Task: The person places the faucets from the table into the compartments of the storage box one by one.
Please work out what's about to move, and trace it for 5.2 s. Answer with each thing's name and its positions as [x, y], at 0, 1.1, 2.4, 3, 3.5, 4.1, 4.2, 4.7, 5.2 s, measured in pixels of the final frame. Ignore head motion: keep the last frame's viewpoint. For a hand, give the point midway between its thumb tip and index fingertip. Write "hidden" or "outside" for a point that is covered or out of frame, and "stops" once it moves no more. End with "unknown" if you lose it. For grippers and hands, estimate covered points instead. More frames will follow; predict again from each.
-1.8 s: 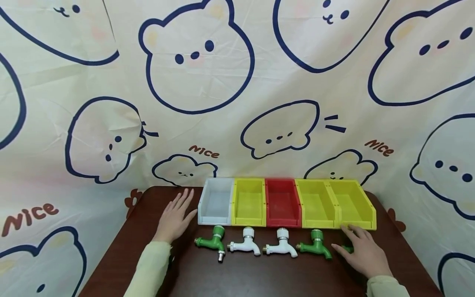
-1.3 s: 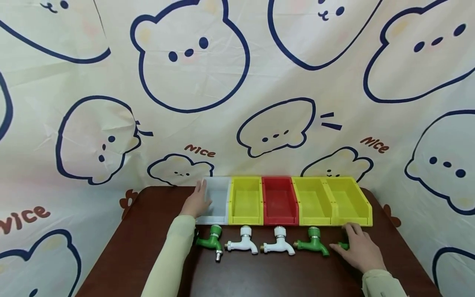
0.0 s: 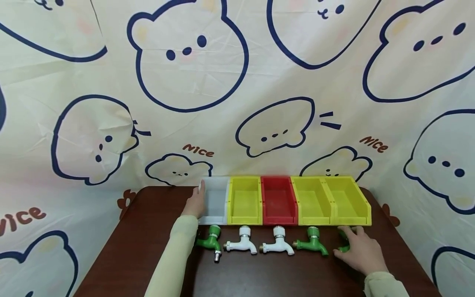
green plastic faucet: [346, 243] [349, 201] [342, 196] [338, 197] [337, 198] stops
right hand: [332, 238] [335, 201] [331, 194] [326, 195] [330, 198] [332, 202] stops

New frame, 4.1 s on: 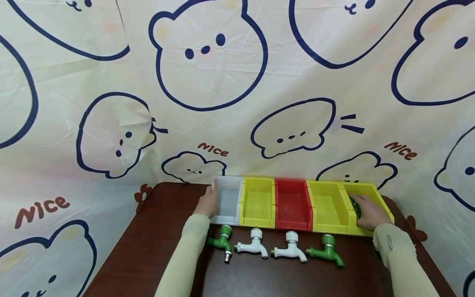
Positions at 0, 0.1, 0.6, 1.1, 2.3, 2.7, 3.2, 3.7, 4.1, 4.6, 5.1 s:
right hand: [350, 209] [350, 208] [348, 209] [347, 209] [351, 205] [344, 206] [320, 240] [321, 249] [314, 245] [311, 249] [310, 249]

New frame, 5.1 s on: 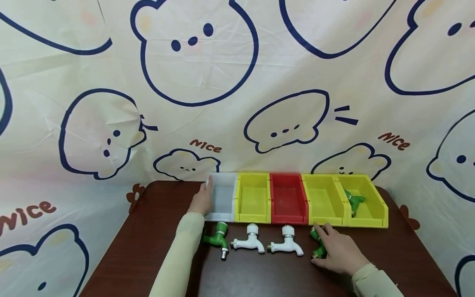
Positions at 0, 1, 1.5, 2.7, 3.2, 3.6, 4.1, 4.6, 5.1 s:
green plastic faucet: [321, 245] [327, 204] [322, 196] [318, 200] stops
right hand: [307, 243] [315, 203] [310, 196] [306, 199] stops

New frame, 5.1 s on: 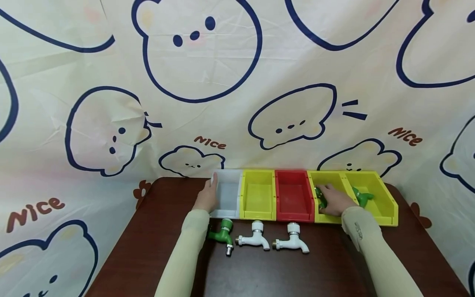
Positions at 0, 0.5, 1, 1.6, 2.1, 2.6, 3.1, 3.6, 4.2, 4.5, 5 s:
white plastic faucet: [293, 241] [293, 241] [293, 241] [291, 241] [291, 241] [287, 242] [286, 243] [289, 234] [295, 202] [290, 196] [289, 194]
right hand: [312, 199] [312, 197] [297, 196] [284, 241] [279, 239] [274, 243] [273, 244] [276, 234] [285, 204] [280, 197] [278, 195]

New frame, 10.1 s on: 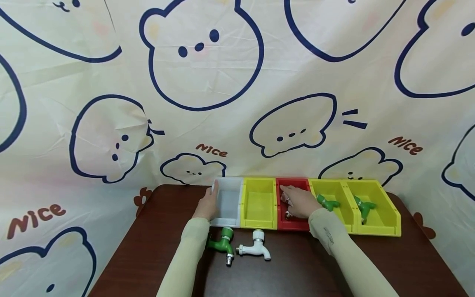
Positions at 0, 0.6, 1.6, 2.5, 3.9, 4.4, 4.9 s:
white plastic faucet: [257, 247] [256, 247] [258, 251] [256, 251] [259, 203] [257, 199] [255, 199]
right hand: [277, 198] [251, 245] [246, 252] [243, 257] [246, 210] [245, 204] [243, 205]

